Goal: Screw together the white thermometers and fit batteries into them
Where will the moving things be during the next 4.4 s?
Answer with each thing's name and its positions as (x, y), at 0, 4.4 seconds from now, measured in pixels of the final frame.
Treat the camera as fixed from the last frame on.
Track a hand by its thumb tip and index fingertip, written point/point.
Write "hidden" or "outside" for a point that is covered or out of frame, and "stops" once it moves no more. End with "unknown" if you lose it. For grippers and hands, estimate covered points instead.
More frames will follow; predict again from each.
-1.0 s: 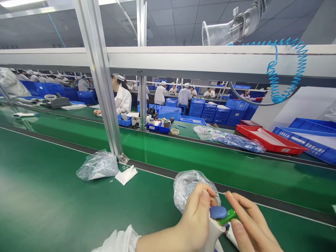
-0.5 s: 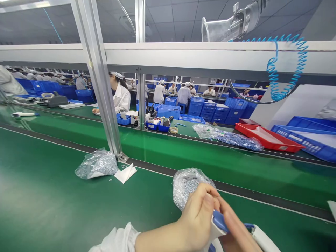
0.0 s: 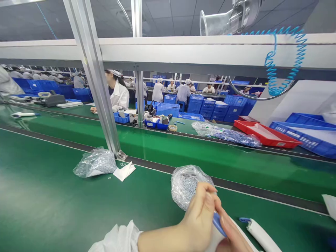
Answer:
white thermometer with blue cap: (262, 238) (235, 236)
left hand: (208, 193)/(216, 193) (225, 213)/(226, 199)

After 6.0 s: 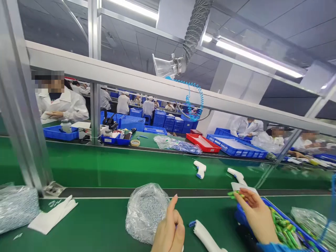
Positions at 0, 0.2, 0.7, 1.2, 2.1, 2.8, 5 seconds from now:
white thermometer with blue cap: (181, 245) (178, 244) (176, 247) outside outside outside hidden
white thermometer with blue cap: (207, 238) (207, 238) (207, 238) (207, 238) (207, 238) (207, 238) (184, 224)
pair of green batteries: (237, 195) (195, 218) (189, 224) hidden hidden hidden hidden
left hand: (180, 218)/(176, 195) (171, 213)/(168, 190) (170, 212)/(169, 190) (170, 212)/(169, 190) outside/(178, 226) outside/(170, 225) (182, 201)/(187, 203)
right hand: (233, 188)/(235, 191) (197, 212)/(197, 209) (183, 225)/(180, 220) unknown

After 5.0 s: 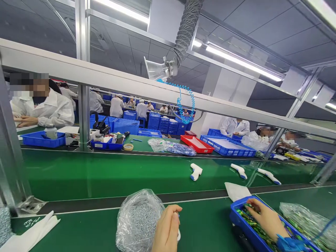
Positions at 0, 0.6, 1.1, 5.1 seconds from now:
white thermometer with blue cap: (177, 235) (168, 248) outside hidden
pair of green batteries: hidden (176, 220) (173, 242) hidden
left hand: (175, 210)/(181, 210) (174, 198)/(183, 216) (184, 213)/(198, 231) unknown
right hand: (243, 204)/(244, 204) (183, 223)/(176, 224) (184, 240)/(171, 237) unknown

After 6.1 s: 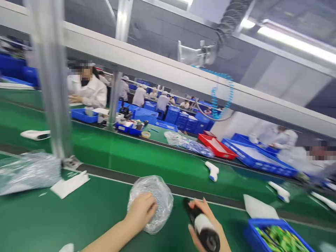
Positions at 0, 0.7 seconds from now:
black electric screwdriver: (202, 225) (272, 229)
left hand: (154, 203)/(155, 208) (160, 218)/(167, 213)
right hand: (194, 219)/(194, 202) outside/(280, 204)

